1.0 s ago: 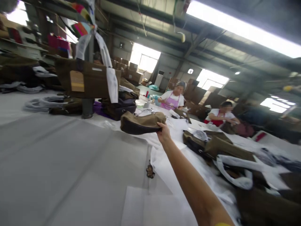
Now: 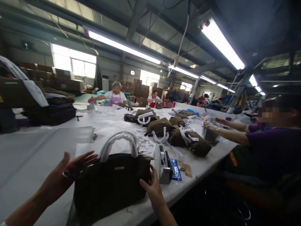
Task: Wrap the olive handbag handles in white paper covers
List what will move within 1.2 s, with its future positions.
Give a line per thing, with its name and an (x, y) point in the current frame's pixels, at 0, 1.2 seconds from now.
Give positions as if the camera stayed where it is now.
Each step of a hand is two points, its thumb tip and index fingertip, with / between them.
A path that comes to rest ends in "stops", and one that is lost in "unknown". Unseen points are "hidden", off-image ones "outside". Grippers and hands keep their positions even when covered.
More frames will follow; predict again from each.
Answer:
right hand: (141, 178)/(149, 164) (149, 167)/(137, 153)

